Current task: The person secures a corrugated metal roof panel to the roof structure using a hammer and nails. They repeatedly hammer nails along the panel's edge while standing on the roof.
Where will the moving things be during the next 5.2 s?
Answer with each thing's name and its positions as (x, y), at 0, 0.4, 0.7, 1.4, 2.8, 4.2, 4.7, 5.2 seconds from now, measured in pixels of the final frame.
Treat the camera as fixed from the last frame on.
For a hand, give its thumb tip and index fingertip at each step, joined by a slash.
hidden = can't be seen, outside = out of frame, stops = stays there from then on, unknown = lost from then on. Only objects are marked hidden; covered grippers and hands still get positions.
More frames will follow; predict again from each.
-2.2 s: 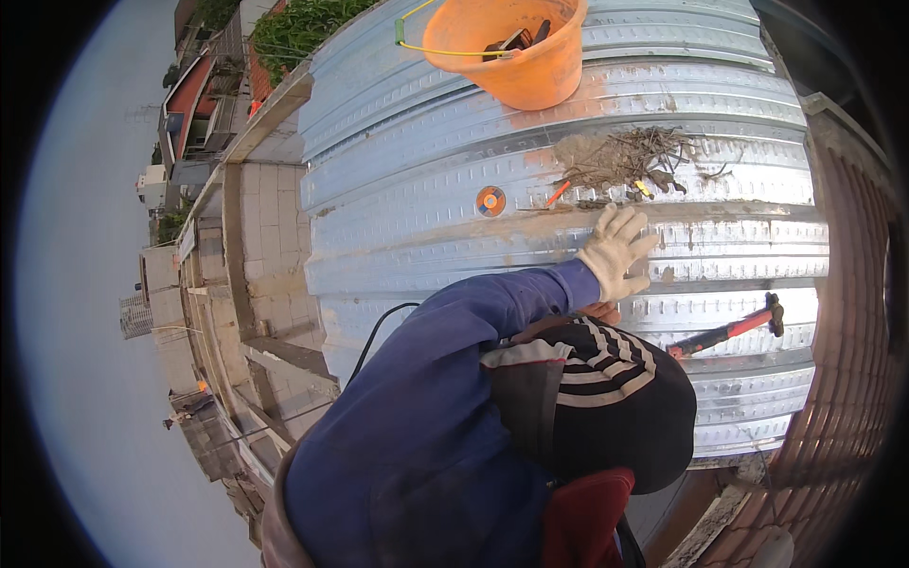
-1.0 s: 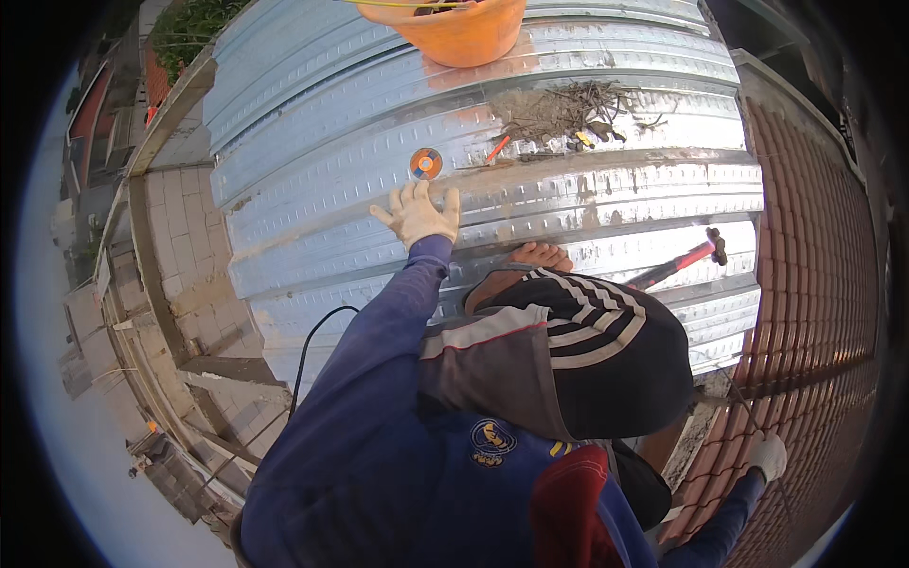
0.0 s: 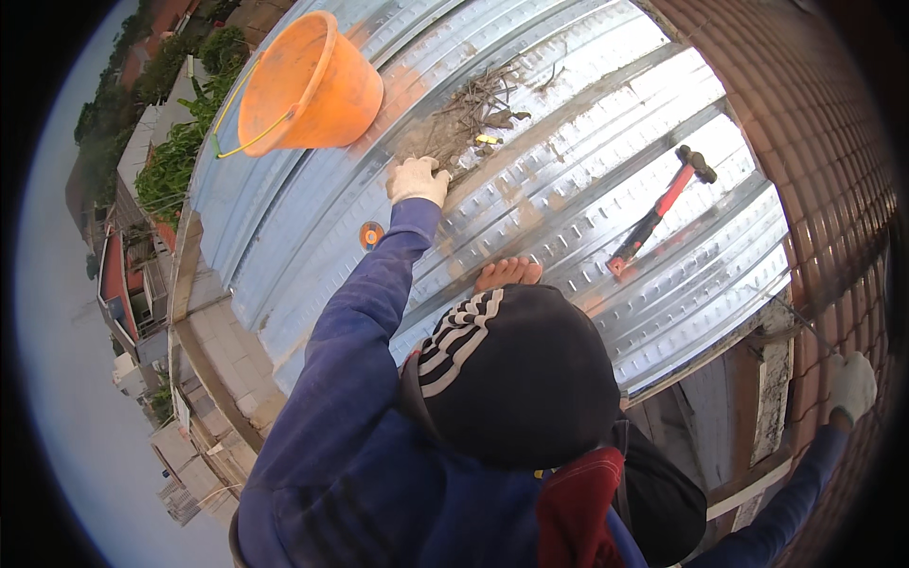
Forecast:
red-handled hammer: (662, 207) (662, 207) (662, 207) (669, 202) (467, 191) (467, 191) (475, 206) (411, 235)
orange plastic bucket: (307, 88) (307, 88) (307, 88) (307, 88) (287, 93) (404, 108) stops
left hand: (447, 175)/(435, 163) (448, 176)/(441, 171) (427, 204)/(420, 196) (370, 272)/(364, 270) (388, 267)/(383, 264) (381, 268)/(377, 264) stops
right hand: (846, 361)/(854, 369) (846, 362)/(854, 371) (846, 361)/(855, 366) (645, 218)/(671, 216) (306, 60)/(346, 67) (535, 185)/(556, 167) (502, 230)/(496, 207) (476, 185)/(479, 163)

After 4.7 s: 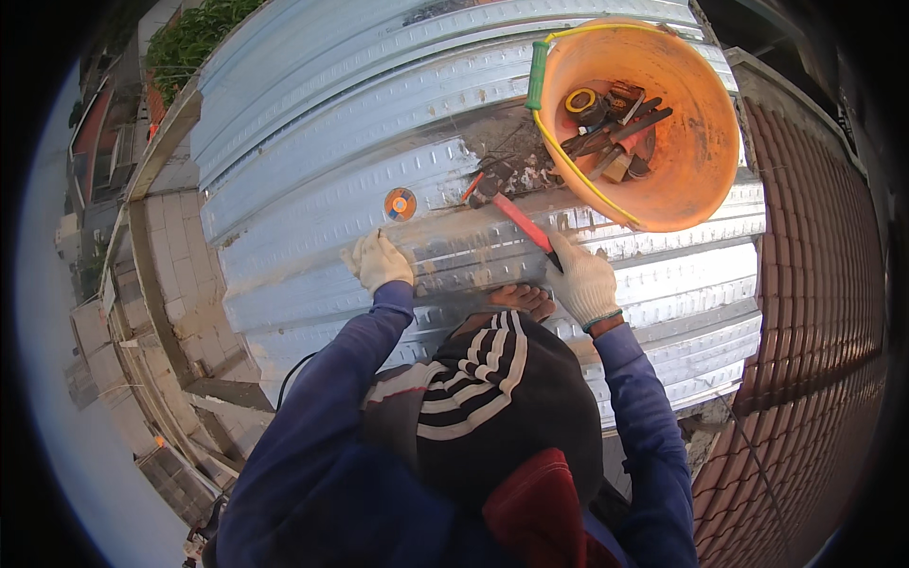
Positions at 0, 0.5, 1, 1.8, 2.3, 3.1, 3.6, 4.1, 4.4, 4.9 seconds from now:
red-handled hammer: (528, 227) (447, 222) (447, 222) (447, 222) (447, 222) (447, 222) (446, 210) (385, 221) (312, 237) (306, 242)
steel nail: (379, 233) (378, 231) (372, 229) (380, 230) (391, 232) (340, 246) (313, 255) (292, 272) (306, 401) (309, 394)
left hand: (383, 236)/(380, 231) (384, 235)/(380, 229) (378, 234)/(372, 231) (392, 237)/(378, 233) (394, 237)/(385, 231) (385, 235)/(384, 233) (314, 262)/(314, 262) (293, 282)/(295, 277) (302, 391)/(308, 392) (306, 393)/(313, 396)
right hand: (546, 263)/(548, 237) (539, 208)/(549, 187) (541, 211)/(553, 187) (550, 213)/(557, 189) (559, 213)/(564, 191) (550, 207)/(555, 188) (477, 232)/(490, 206) (400, 241)/(414, 233) (324, 253)/(334, 237) (310, 262)/(319, 244)

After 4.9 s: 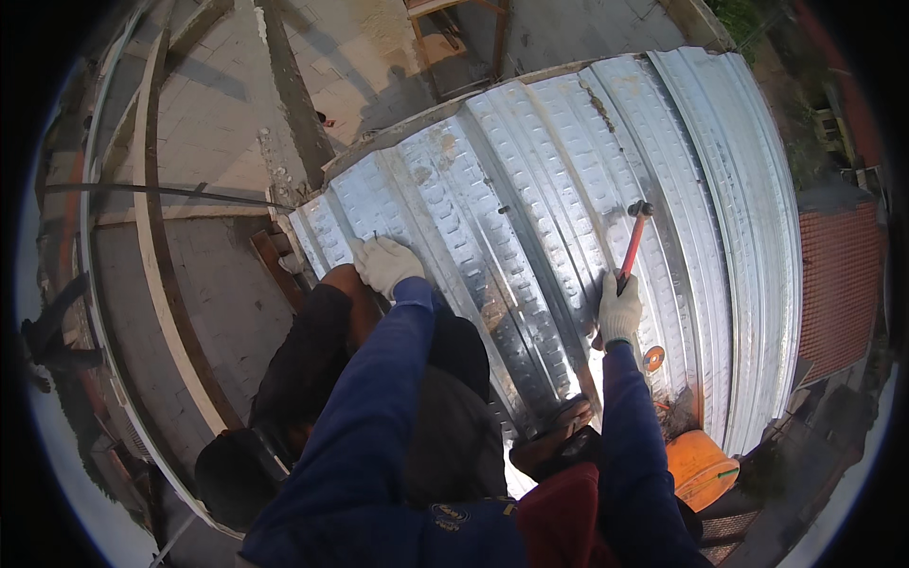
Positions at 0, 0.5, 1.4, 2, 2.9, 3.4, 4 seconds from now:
red-handled hammer: (628, 266) (628, 260) (631, 264) (630, 260) (385, 252) (396, 215) (433, 239)
steel nail: (375, 237) (352, 238) hidden hidden hidden hidden hidden
left hand: (381, 237)/(370, 239) (356, 241)/(353, 243) (352, 250)/(346, 244) (310, 234)/(309, 230) (315, 210)/(313, 204) (312, 215)/(311, 209) (293, 266)/(279, 261)
right hand: (608, 272)/(620, 274) (610, 269)/(621, 272) (616, 267)/(628, 275) (615, 262)/(629, 268) (389, 272)/(401, 264) (383, 244)/(403, 231) (414, 262)/(432, 235)

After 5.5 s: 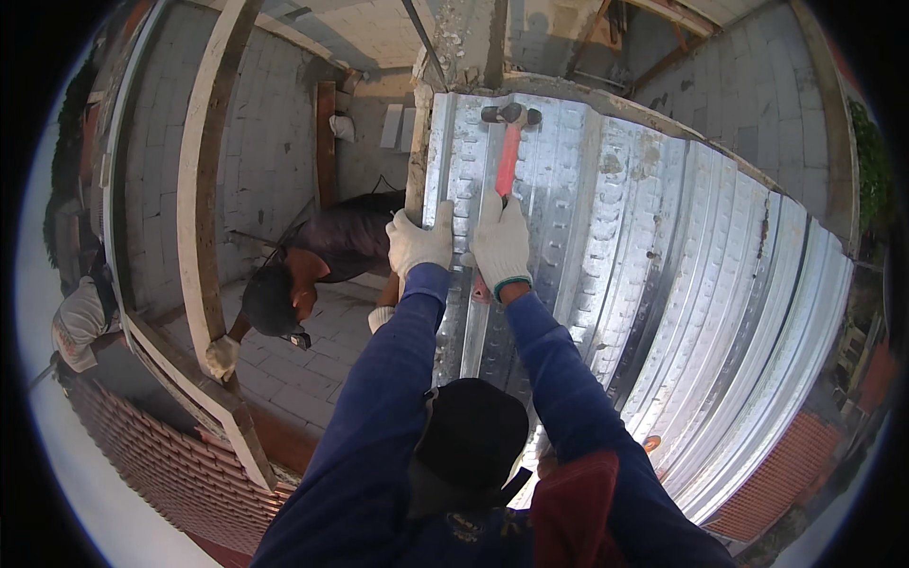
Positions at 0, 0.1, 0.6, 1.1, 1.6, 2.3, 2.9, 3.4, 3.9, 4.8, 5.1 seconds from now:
red-handled hammer: (503, 187) (480, 191) (548, 204) (594, 265) (724, 258) (662, 303) (595, 362) stops
left hand: (445, 209)/(395, 217) (443, 208)/(395, 217) (443, 208)/(396, 218) (445, 208)/(397, 216) (445, 204)/(394, 215) (440, 203)/(391, 211) (439, 196)/(394, 214) (433, 188)/(399, 190) (426, 176)/(400, 173) (422, 190)/(373, 189) (508, 224)/(514, 197)
right hand: (478, 202)/(486, 213) (478, 199)/(479, 216) (535, 214)/(523, 226) (591, 272)/(579, 291) (715, 268)/(728, 258) (656, 324)/(670, 318) (668, 489)/(674, 485) (641, 557)/(644, 564) (610, 505)/(615, 504) (601, 491)/(602, 488) (629, 491)/(630, 491)

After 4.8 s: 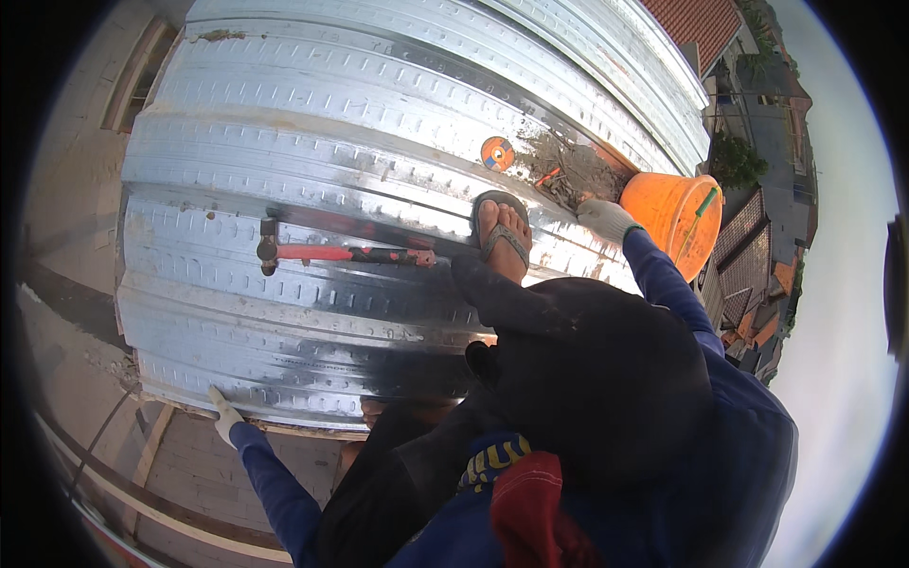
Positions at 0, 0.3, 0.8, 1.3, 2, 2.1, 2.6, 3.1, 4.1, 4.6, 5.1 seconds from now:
red-handled hammer: (344, 254) (344, 254) (344, 254) (340, 245) (204, 306) (197, 336) (172, 363) (157, 371) (71, 314) (77, 420) (71, 400)
long steel nail: hidden hidden (290, 282) (172, 420) hidden hidden hidden hidden (144, 395) stops
left hand: (211, 390)/(221, 418) (188, 369)/(176, 356) (323, 293)/(311, 271) (173, 414)/(174, 411) (144, 374)/(143, 371) (145, 370)/(144, 368) (147, 368)/(144, 367) (147, 373)/(145, 372) (199, 375)/(207, 413) stops
right hand: (580, 218)/(581, 213) (578, 189)/(583, 184) (291, 269)/(281, 262) (365, 278)/(355, 241) (220, 339)/(230, 320) (212, 370)/(223, 357) (181, 387)/(189, 365) (168, 401)/(179, 380) (140, 395)/(152, 375) (120, 468)/(125, 450) (121, 455)/(120, 435)

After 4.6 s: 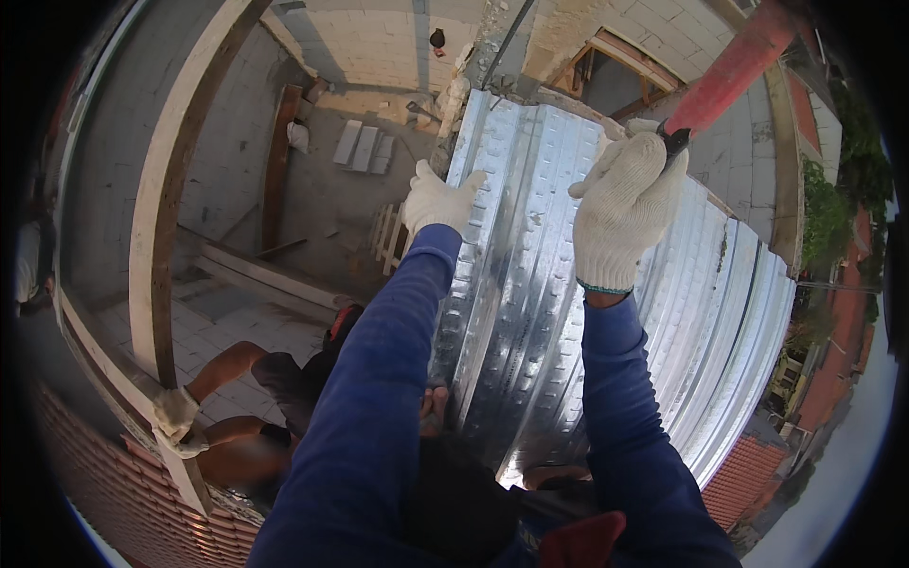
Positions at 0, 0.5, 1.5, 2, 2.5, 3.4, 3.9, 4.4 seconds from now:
red-handled hammer: (692, 114) (703, 127) (631, 157) (639, 246) (621, 269) stops
long steel nail: (496, 101) (496, 101) (496, 101) (496, 101) (503, 108) (621, 219) (641, 363) (641, 363)
left hand: (478, 179)/(420, 169) (478, 178)/(419, 169) (481, 177)/(422, 167) (479, 176)/(423, 167) (485, 175)/(427, 167) (481, 177)/(420, 164) (482, 169)/(421, 152) (460, 155)/(416, 152)
right hand: (648, 151)/(612, 139) (631, 144)/(613, 134) (576, 166)/(577, 169) (620, 257)/(633, 263) (507, 113)/(521, 113) (632, 241)/(635, 257) (635, 433)/(642, 424) (604, 501)/(604, 496)

